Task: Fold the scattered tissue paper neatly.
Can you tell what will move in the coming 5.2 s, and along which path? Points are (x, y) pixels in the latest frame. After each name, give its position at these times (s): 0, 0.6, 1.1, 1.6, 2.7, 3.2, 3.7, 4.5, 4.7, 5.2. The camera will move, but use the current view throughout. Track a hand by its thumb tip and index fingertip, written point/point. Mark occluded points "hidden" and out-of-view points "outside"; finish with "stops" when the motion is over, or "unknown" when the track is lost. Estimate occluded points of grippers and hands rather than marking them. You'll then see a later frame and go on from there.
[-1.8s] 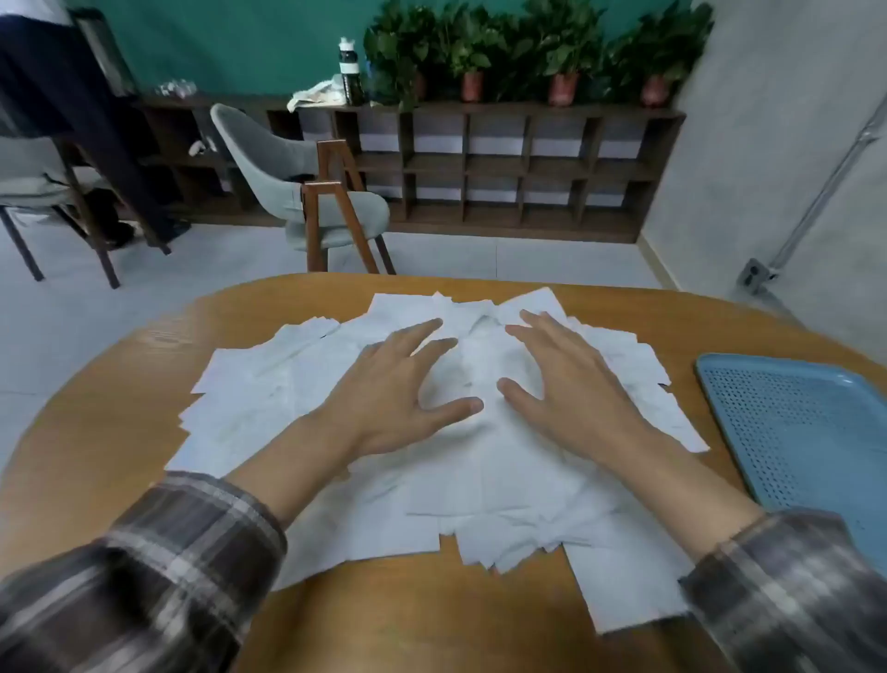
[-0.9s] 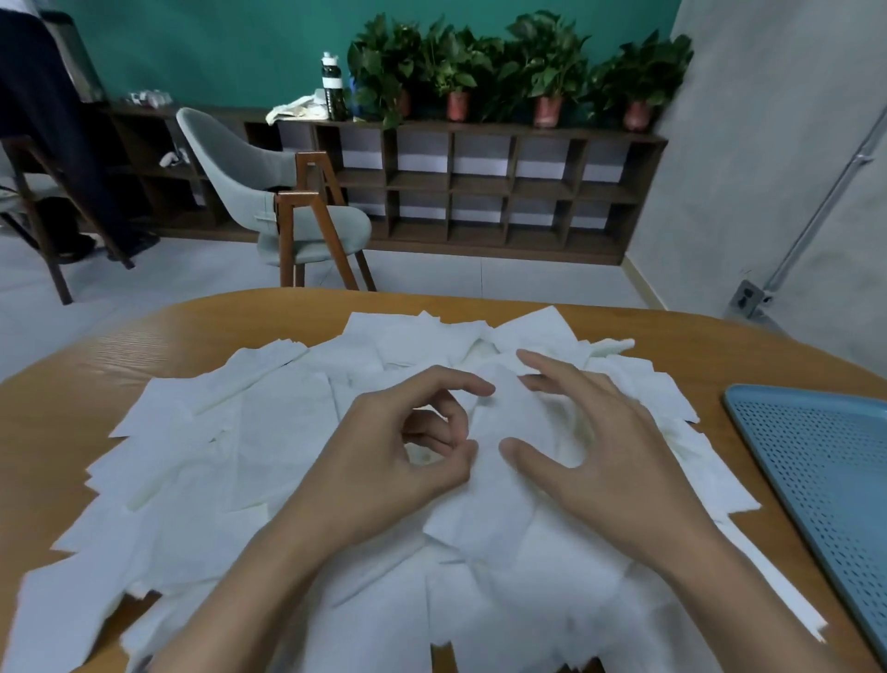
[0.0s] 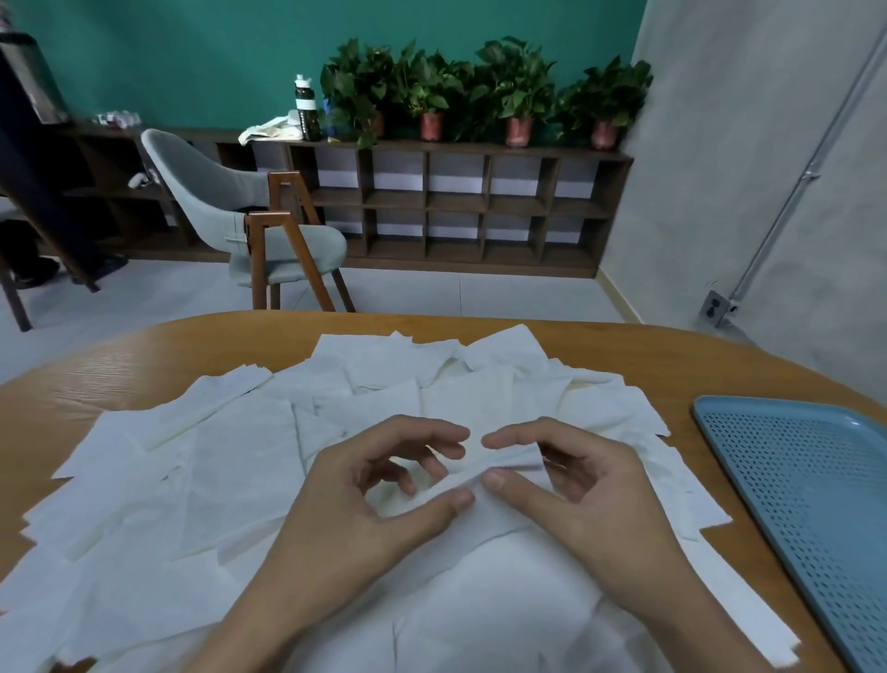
white tissue: (471, 506) (483, 499) (479, 442) (479, 470) (531, 448) (511, 454) (516, 420) hidden hidden hidden
white tissue: hidden hidden hidden (491, 587) (491, 587) (553, 539) (545, 496) (525, 521) (522, 519) (536, 466)
left hand: (462, 491)/(463, 439) (433, 445)/(435, 425) (410, 456)/(391, 372) (398, 459)/(422, 436) (539, 656)/(542, 562) (510, 518)/(522, 530) (516, 502)/(514, 477) (481, 468)/(480, 454) (475, 465)/(475, 457) (552, 608)/(546, 560)
right hand: (484, 478)/(485, 448) (518, 448)/(522, 426) (536, 441)/(544, 374) (548, 441)/(530, 427) (590, 452)/(565, 431) (581, 466)/(546, 444) (580, 466)/(570, 459) (558, 469)/(541, 470) (560, 470)/(549, 439) (587, 456)/(566, 440)

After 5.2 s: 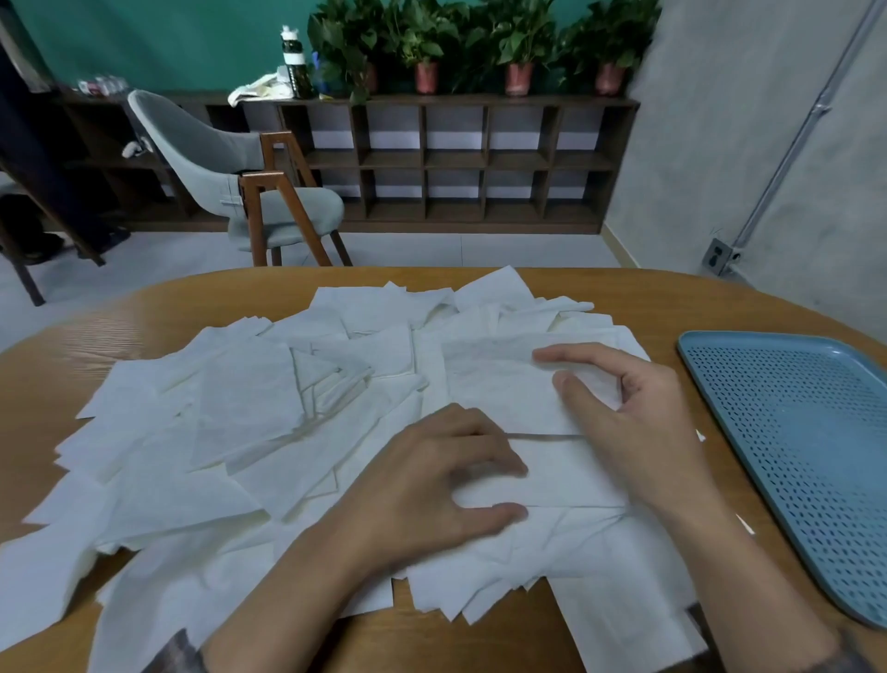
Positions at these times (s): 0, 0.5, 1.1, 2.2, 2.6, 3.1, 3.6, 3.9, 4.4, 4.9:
white tissue: (547, 475) (525, 449) (487, 431) (503, 398) (507, 379) hidden hidden hidden hidden hidden
white tissue: hidden hidden hidden (530, 483) (501, 442) (496, 439) (491, 435) (491, 435) (489, 436) (503, 418)
left hand: (526, 506)/(523, 468) (487, 431)/(491, 434) (452, 385)/(454, 379) (520, 496)/(504, 466) (458, 446)/(471, 448) (463, 403)/(468, 383) (457, 395)/(454, 383) (446, 393)/(452, 384) (449, 392)/(449, 401) (457, 409)/(460, 393)
right hand: (562, 376)/(540, 360) (549, 370)/(526, 370) (522, 393)/(512, 373) (548, 391)/(527, 373) (562, 380)/(537, 357) (521, 391)/(513, 390) (509, 388)/(531, 316) (516, 392)/(538, 317) (519, 397)/(540, 343) (545, 395)/(530, 378)

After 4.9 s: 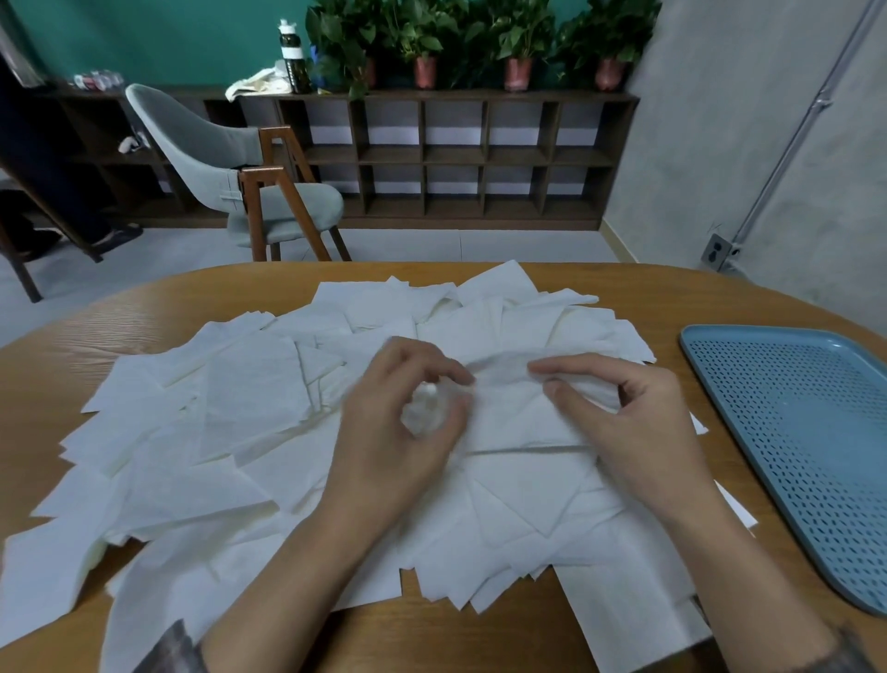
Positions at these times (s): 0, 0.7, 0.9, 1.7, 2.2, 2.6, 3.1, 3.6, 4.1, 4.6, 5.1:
white tissue: (510, 409) (511, 389) (511, 386) hidden hidden hidden hidden hidden hidden hidden hidden
white tissue: (527, 488) (539, 473) (532, 448) (508, 408) (496, 438) (503, 437) (513, 405) (518, 383) hidden hidden hidden
white tissue: hidden hidden hidden hidden hidden hidden (537, 478) (516, 446) (494, 404) (469, 399) (499, 398)
left hand: (464, 401)/(468, 385) (512, 452)/(525, 456) (495, 427)/(509, 439) (484, 397)/(465, 337) (480, 405)/(469, 378) (476, 388)/(477, 374) (500, 418)/(493, 384) (500, 445)/(512, 442) (442, 356)/(446, 355) (467, 403)/(453, 330) (463, 388)/(470, 366)
right hand: (551, 387)/(537, 370) (565, 381)/(536, 360) (564, 381)/(535, 360) (550, 371)/(538, 373) (524, 392)/(522, 332) (525, 379)/(541, 314) (550, 390)/(530, 370) (569, 382)/(539, 354) (551, 371)/(524, 366) (521, 408)/(513, 407) (533, 382)/(533, 339)

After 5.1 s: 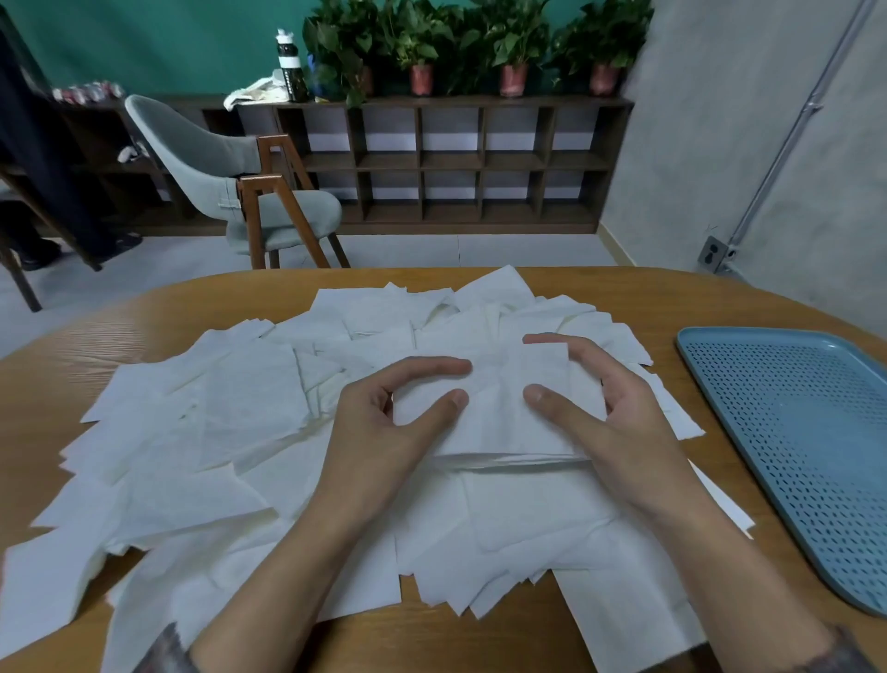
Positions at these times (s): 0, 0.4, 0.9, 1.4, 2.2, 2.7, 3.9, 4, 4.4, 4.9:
white tissue: (496, 402) (503, 413) (508, 406) (505, 401) (542, 402) (529, 395) hidden hidden hidden hidden
white tissue: hidden hidden hidden (557, 501) (557, 501) (575, 489) (519, 447) (518, 446) (523, 438) (526, 429)
left hand: (460, 394)/(467, 372) (483, 406)/(484, 381) (477, 393)/(442, 341) (466, 393)/(448, 355) (546, 491)/(530, 444) (538, 488)/(545, 480) (487, 406)/(481, 387) (488, 407)/(482, 389) (471, 392)/(470, 379) (482, 405)/(476, 373)
right hand: (530, 387)/(528, 344) (520, 394)/(547, 305) (538, 392)/(572, 299) (544, 419)/(546, 312) (572, 395)/(563, 363) (576, 398)/(552, 365) (536, 418)/(524, 376) (534, 413)/(527, 367) (554, 386)/(558, 318) (551, 417)/(536, 389)

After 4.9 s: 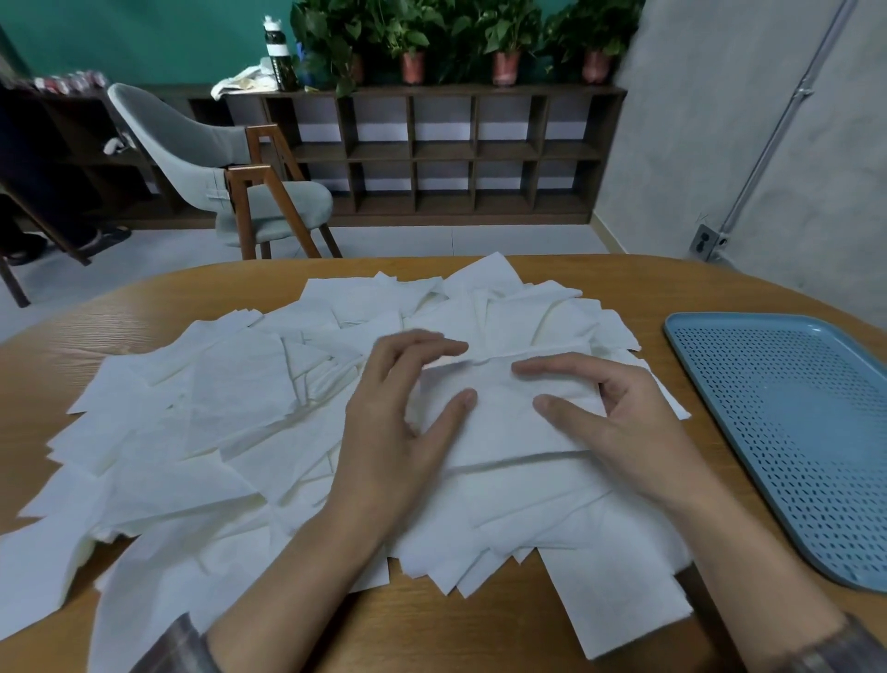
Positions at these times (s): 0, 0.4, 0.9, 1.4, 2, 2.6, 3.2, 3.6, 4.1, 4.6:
white tissue: (506, 409) (510, 384) (518, 365) hidden hidden hidden hidden hidden hidden hidden
white tissue: (520, 493) (545, 478) (510, 426) (496, 414) (507, 406) (517, 375) (515, 377) (517, 350) hidden hidden
white tissue: hidden hidden hidden hidden hidden (542, 479) (524, 472) (503, 416) (496, 411) (498, 410)
left hand: (468, 390)/(462, 358) (527, 489)/(529, 459) (471, 403)/(478, 408) (454, 379)/(462, 380) (465, 377)/(451, 347) (541, 487)/(528, 427) (507, 456)/(520, 447) (456, 381)/(464, 394) (453, 375)/(458, 375) (451, 376)/(453, 379)
right hand: (537, 401)/(521, 373) (554, 382)/(537, 354) (566, 377)/(544, 349) (530, 390)/(522, 360) (537, 383)/(567, 301) (556, 381)/(539, 351) (561, 377)/(541, 349) (583, 349)/(530, 353) (519, 399)/(527, 332) (525, 387)/(546, 305)

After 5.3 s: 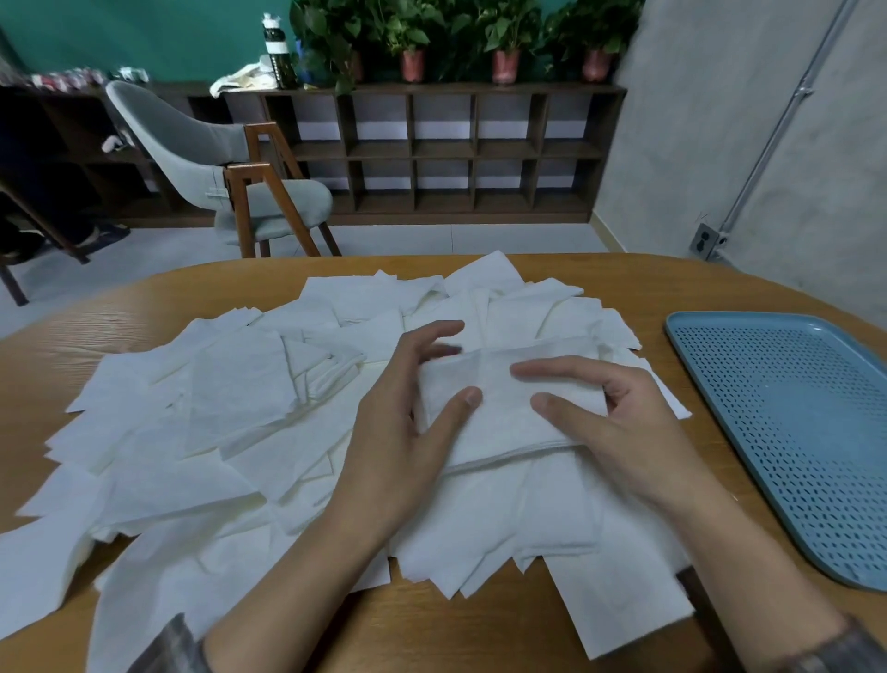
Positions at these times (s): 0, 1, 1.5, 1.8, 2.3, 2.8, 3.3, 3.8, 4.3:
white tissue: (506, 405) (516, 364) hidden hidden hidden hidden hidden hidden hidden
white tissue: (534, 511) (509, 471) (503, 420) (500, 414) (497, 411) (506, 403) (487, 387) (510, 385) (508, 383)
left hand: (480, 389)/(462, 333) (476, 446)/(507, 431) (447, 381)/(467, 346) (464, 390)/(457, 355) (470, 391)/(454, 354) (460, 373)/(444, 318) (439, 368)/(428, 332) (507, 429)/(481, 381) (525, 489)/(512, 488)
right hand: (534, 398)/(518, 378) (561, 374)/(542, 343) (544, 375)/(533, 368) (524, 394)/(523, 349) (515, 389)/(541, 301) (544, 383)/(573, 303) (559, 405)/(529, 328) (544, 384)/(531, 356) (545, 386)/(527, 355)

